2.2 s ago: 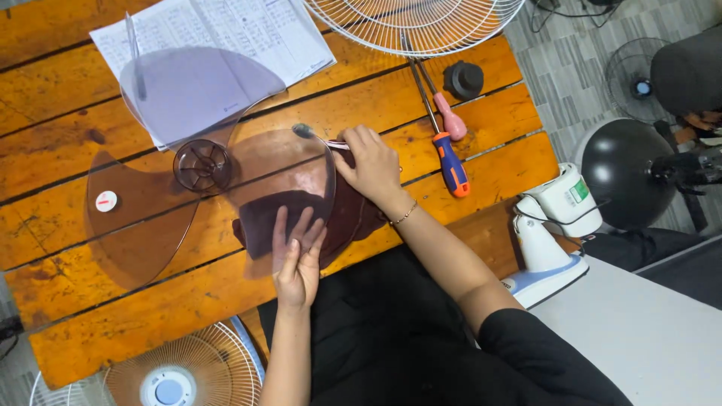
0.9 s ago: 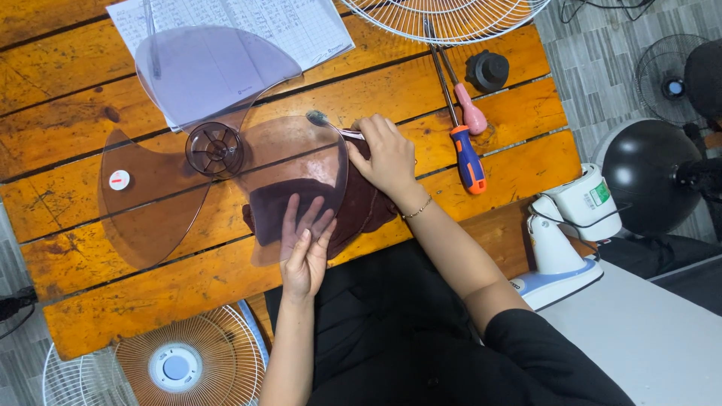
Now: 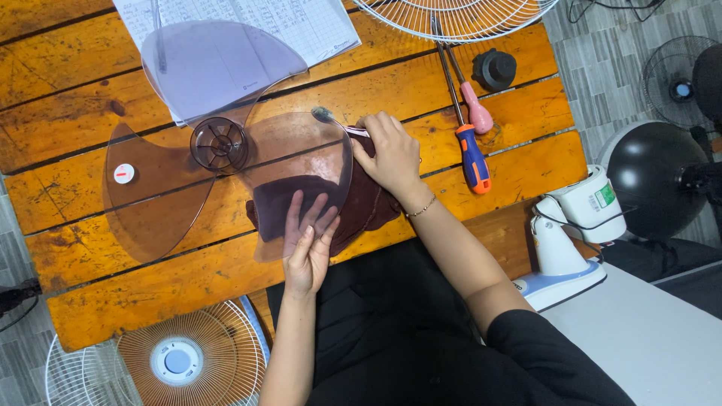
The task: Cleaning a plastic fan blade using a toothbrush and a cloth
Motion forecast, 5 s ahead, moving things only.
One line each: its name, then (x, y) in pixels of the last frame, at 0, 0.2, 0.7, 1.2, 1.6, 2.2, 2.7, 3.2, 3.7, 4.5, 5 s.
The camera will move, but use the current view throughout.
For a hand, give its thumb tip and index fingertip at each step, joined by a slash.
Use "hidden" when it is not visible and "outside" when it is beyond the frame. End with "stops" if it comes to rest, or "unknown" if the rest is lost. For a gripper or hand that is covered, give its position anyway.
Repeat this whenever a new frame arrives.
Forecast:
white and pink toothbrush: (353, 130) (353, 130) (353, 130) (353, 130) (356, 131) (363, 289) (384, 150) (514, 99) (299, 188) (293, 127) (294, 99)
dark maroon cloth: (351, 202) (351, 202) (351, 202) (351, 202) (352, 196) (352, 196) (356, 194) (393, 165) (324, 193) (323, 180) (330, 171)
left hand: (311, 231)/(297, 195) (312, 231)/(297, 194) (312, 230)/(297, 195) (312, 230)/(297, 194) (313, 230)/(299, 195) (317, 221)/(301, 189) (320, 211)/(301, 184) (312, 211)/(294, 185) (306, 211)/(297, 187) (311, 213)/(297, 188) (323, 213)/(298, 188)
right hand: (351, 143)/(359, 131) (351, 143)/(359, 131) (351, 143)/(359, 131) (350, 143)/(360, 131) (358, 138)/(368, 120) (363, 262)/(354, 263) (394, 161)/(394, 130) (454, 130)/(465, 108) (317, 180)/(312, 153) (313, 131)/(310, 107) (318, 113)/(319, 81)

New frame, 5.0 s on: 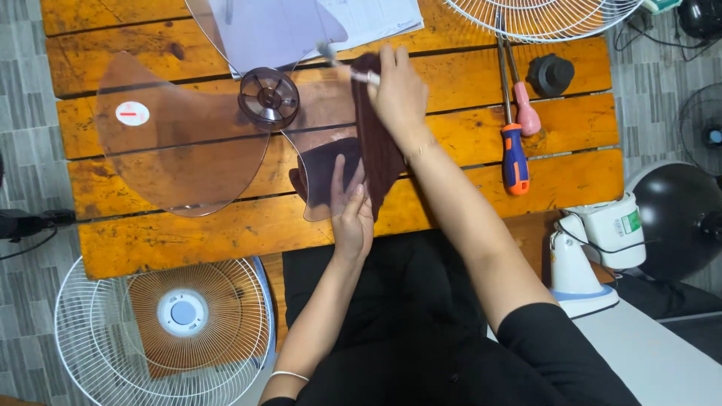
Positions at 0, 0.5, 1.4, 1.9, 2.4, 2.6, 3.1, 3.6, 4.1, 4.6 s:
translucent purple three-blade fan propeller: (269, 98) (268, 105) (271, 108) (276, 111) (281, 114) (280, 113) (278, 111) (270, 117) (273, 118) (295, 103)
white and pink toothbrush: (351, 71) (350, 173) (283, 134) (304, 215) (329, 243) (338, 228) (379, 148) (329, 101) (318, 188) (358, 181)
dark maroon cloth: (372, 149) (360, 177) (330, 163) (329, 199) (335, 190) (338, 190) (388, 175) (368, 142) (370, 158) (368, 172)
left hand: (359, 188)/(337, 161) (350, 188)/(336, 165) (367, 191)/(350, 161) (366, 195)/(357, 169) (369, 202)/(356, 166) (370, 207)/(356, 167) (366, 196)/(353, 161) (367, 198)/(357, 177) (367, 197)/(364, 174) (372, 199)/(362, 171)
right hand: (371, 90)/(379, 58) (369, 172)/(379, 153) (309, 121)/(308, 92) (320, 203)/(298, 178) (345, 232)/(332, 216) (359, 220)/(345, 206) (399, 158)/(392, 119) (366, 93)/(356, 60) (329, 171)/(326, 145) (375, 188)/(379, 157)

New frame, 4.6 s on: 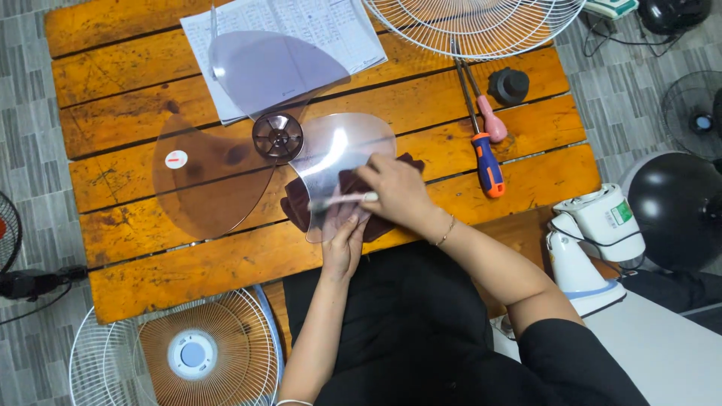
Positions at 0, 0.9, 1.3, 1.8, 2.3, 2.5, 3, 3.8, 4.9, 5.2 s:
translucent purple three-blade fan propeller: (278, 136) (270, 139) (278, 135) (278, 132) (277, 133) (267, 136) (263, 142) (259, 140) (274, 138) (275, 144)
white and pink toothbrush: (344, 200) (318, 189) (325, 203) (344, 163) (341, 218) (351, 170) (323, 198) (332, 151) (280, 212) (297, 247)
dark maroon cloth: (352, 191) (336, 180) (339, 186) (351, 183) (350, 198) (357, 189) (337, 188) (343, 175) (350, 190) (344, 193)
left hand: (359, 215)/(347, 190) (358, 216)/(336, 186) (358, 220)/(338, 189) (359, 215)/(340, 180) (350, 214)/(341, 189) (352, 213)/(334, 183) (354, 218)/(334, 187) (352, 218)/(329, 181) (362, 224)/(343, 192) (363, 219)/(347, 188)
right hand: (360, 205)/(360, 175) (330, 182)/(333, 159) (336, 194)/(338, 171) (356, 163)/(352, 135) (357, 214)/(361, 189) (362, 177)/(367, 150) (341, 199)/(342, 169) (350, 159)/(353, 127) (306, 211)/(292, 189) (320, 246)/(302, 218)

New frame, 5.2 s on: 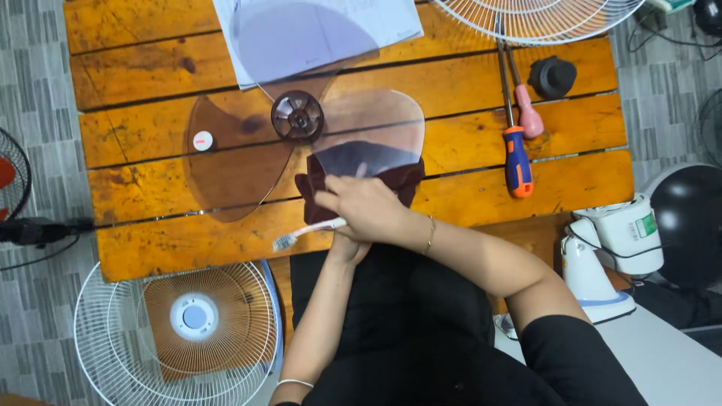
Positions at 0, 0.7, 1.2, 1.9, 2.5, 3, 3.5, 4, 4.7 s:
white and pink toothbrush: (312, 228) (395, 120) (303, 195) (389, 101) (316, 146) (390, 109) (411, 113) (372, 120) (515, 104)
dark maroon cloth: (367, 177) (400, 175) (380, 171) (397, 163) (367, 160) (399, 168) (384, 173) (378, 165) (444, 138)
left hand: (381, 204)/(367, 170) (375, 205)/(368, 172) (371, 203)/(369, 173) (372, 200)/(359, 166) (371, 202)/(382, 181) (368, 204)/(382, 181) (364, 203)/(349, 163) (367, 202)/(351, 165) (363, 204)/(346, 163)
right hand: (335, 229)/(320, 199) (400, 142)/(406, 116) (333, 190)/(315, 166) (393, 126)/(404, 101) (339, 157)/(332, 124) (398, 125)/(409, 98) (409, 123)/(421, 104) (388, 125)/(392, 103) (495, 109)/(503, 98)

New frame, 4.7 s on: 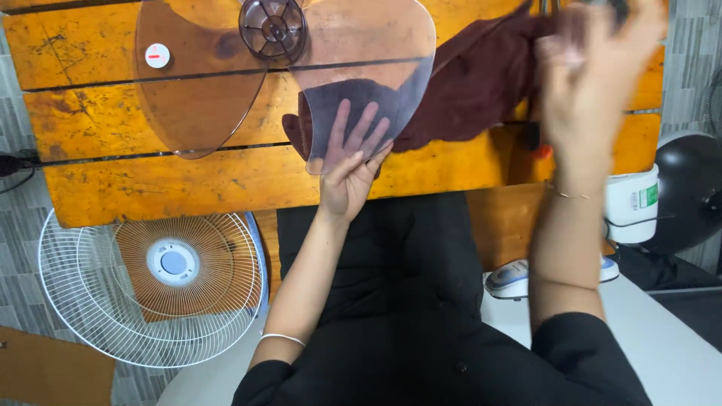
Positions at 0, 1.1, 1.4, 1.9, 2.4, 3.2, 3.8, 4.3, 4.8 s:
white and pink toothbrush: (570, 39) (428, 123) (431, 120) (429, 132) (410, 154) (382, 174) (424, 125) (398, 150) (435, 86)
left hand: (363, 155)/(344, 103) (365, 148)/(351, 106) (364, 149)/(350, 107) (362, 149)/(348, 107) (340, 139)/(345, 104) (332, 137)/(344, 104) stops
right hand: (543, 45)/(555, 30) (442, 145)/(417, 112) (439, 146)/(418, 103) (444, 158)/(421, 130) (424, 168)/(401, 131) (409, 189)/(394, 169) (431, 154)/(416, 110) (417, 173)/(399, 146) (435, 138)/(427, 89)

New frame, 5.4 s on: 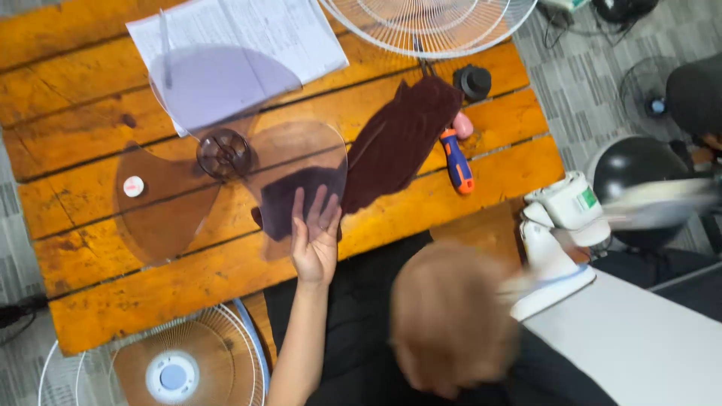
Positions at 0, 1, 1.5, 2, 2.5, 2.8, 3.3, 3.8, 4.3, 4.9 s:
white and pink toothbrush: (598, 230) (667, 267) (388, 195) (342, 254) (356, 194) (356, 192) (346, 227) (363, 156) (335, 229) (350, 179)
left hand: (296, 219)/(300, 192) (296, 218)/(297, 190) (293, 221)/(296, 193) (303, 223)/(298, 194) (316, 221)/(301, 192) (315, 221)/(300, 193) (294, 220)/(298, 193) (292, 221)/(298, 194) (301, 220)/(297, 195) (314, 222)/(302, 196)
right hand: (462, 359)/(440, 374) (397, 230)/(377, 253) (366, 243)/(351, 239) (335, 284)/(350, 283) (376, 214)/(347, 190) (371, 213)/(345, 185) (376, 231)/(346, 209) (379, 198)/(359, 172) (366, 238)/(346, 222) (364, 209)/(342, 179)

